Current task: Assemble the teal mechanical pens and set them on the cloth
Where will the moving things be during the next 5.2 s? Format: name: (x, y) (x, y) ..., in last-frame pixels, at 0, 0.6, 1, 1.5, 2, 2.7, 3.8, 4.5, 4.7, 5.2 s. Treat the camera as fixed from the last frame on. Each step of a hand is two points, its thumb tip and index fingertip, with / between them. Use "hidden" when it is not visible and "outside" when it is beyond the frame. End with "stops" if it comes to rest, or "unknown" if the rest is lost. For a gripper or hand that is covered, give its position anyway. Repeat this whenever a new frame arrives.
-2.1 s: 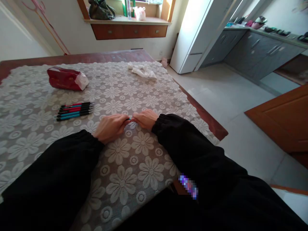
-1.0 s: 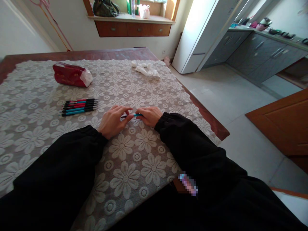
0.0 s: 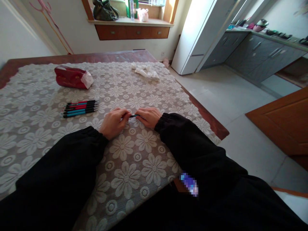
teal pen barrel: (137, 116) (136, 114) (138, 115) (139, 111) (140, 114) (143, 114) hidden (146, 111) stops
black pen grip section: (132, 116) (131, 114) (132, 116) (130, 112) (123, 111) (126, 114) (124, 115) (123, 120) stops
left hand: (130, 114)/(131, 116) (131, 115)/(134, 115) (130, 113)/(129, 115) (126, 110)/(126, 114) (128, 114)/(128, 111) (128, 119)/(130, 117) (124, 121)/(128, 117) (126, 122)/(127, 121) (127, 120)/(128, 120) (126, 119)/(126, 119)
right hand: (136, 117)/(136, 117) (138, 114)/(135, 114) (136, 114)/(136, 116) (140, 112)/(137, 112) (139, 115)/(137, 116) (140, 114)/(140, 115) (145, 112)/(139, 116) (145, 112)/(141, 111) (139, 118)/(139, 116) (143, 114)/(142, 115)

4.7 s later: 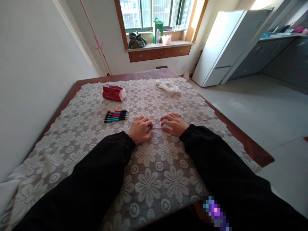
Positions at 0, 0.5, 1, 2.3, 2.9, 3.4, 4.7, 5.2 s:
teal pen barrel: (168, 123) (169, 124) (169, 124) (176, 118) (173, 120) (173, 125) (169, 124) (163, 127)
left hand: (151, 129)/(151, 129) (150, 128)/(150, 128) (150, 127)/(150, 129) (152, 128)/(152, 129) (154, 127)/(154, 128) (152, 128)/(154, 128) (155, 127)/(155, 126) (158, 129)/(157, 129)
right hand: (162, 128)/(162, 127) (165, 125)/(164, 126) (165, 125)/(164, 126) (162, 127)/(162, 128) (172, 122)/(169, 121) (170, 127)/(169, 126) (165, 127)/(163, 127) (161, 129)/(160, 129)

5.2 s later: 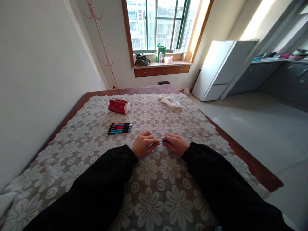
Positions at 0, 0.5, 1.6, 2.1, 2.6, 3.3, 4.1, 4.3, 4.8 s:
teal pen barrel: (166, 142) (163, 143) (174, 130) (174, 134) (169, 139) (170, 137) (174, 135) (170, 138) (180, 130)
thin white pen refill: (161, 142) hidden (170, 134) (164, 133) (161, 138) (162, 137) stops
left hand: (160, 144)/(159, 144) (159, 143)/(159, 144) (164, 140)/(171, 136) (147, 139)/(154, 136) (152, 140)/(155, 139) (151, 138)/(155, 136) (154, 138)/(154, 139) stops
right hand: (163, 143)/(162, 143) (160, 143)/(160, 144) (172, 130)/(170, 130) (169, 134)/(167, 133) (166, 139)/(164, 139) (169, 139)/(167, 138) (170, 139)/(170, 136) (166, 140)/(167, 139) (174, 130)/(172, 128)

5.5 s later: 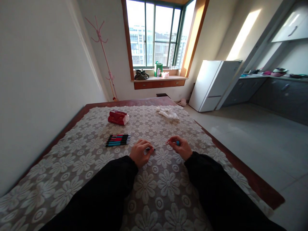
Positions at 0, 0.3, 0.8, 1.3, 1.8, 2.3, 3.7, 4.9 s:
teal pen barrel: (177, 142) (176, 144) (175, 147) (175, 147) (175, 142) (171, 146) (163, 152) (167, 151)
thin white pen refill: (163, 145) (161, 147) (160, 147) (161, 147) (160, 148) (161, 148) (159, 152) (158, 150)
left hand: (152, 149)/(153, 150) (154, 150)/(154, 151) (152, 150)/(154, 150) (152, 150)/(154, 150) (152, 150)/(154, 150) (153, 150)/(155, 151) (155, 153)/(155, 154) (157, 153)/(154, 139)
right hand: (168, 142)/(169, 142) (166, 144)/(167, 144) (166, 146)/(165, 147) (165, 147)/(165, 145) (168, 148)/(168, 142) (166, 150)/(166, 143) (161, 151)/(162, 152) (160, 150)/(158, 151)

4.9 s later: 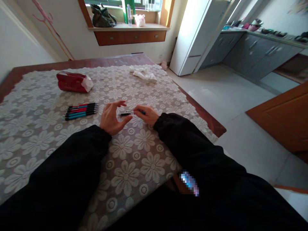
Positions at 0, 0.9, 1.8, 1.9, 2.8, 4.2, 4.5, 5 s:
black pen grip section: (125, 115) (123, 109) (122, 110) (122, 110) (129, 114) stops
left hand: (131, 116)/(126, 102) (122, 111)/(127, 107) (119, 111)/(127, 109) (120, 111)/(127, 110) (130, 116)/(134, 112) (130, 116)/(132, 113) stops

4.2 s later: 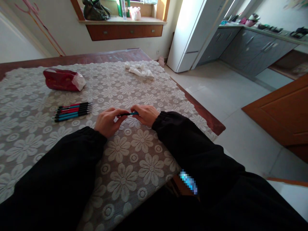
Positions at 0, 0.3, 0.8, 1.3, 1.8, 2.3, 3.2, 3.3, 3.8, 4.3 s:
left hand: (127, 117)/(128, 113) (127, 117)/(128, 113) (126, 115)/(127, 112) (124, 114)/(125, 111) (122, 113)/(123, 111) (120, 112)/(123, 113) (122, 113)/(125, 114) (124, 114)/(126, 114) (123, 113)/(124, 112) (122, 114)/(115, 122)
right hand: (131, 116)/(130, 113) (131, 115)/(131, 115) (130, 116)/(130, 111) (131, 114)/(132, 108) (131, 111)/(133, 107) (131, 110)/(134, 109) (132, 111)/(136, 111) (131, 112)/(135, 110) (132, 111)/(136, 111) (136, 106)/(146, 112)

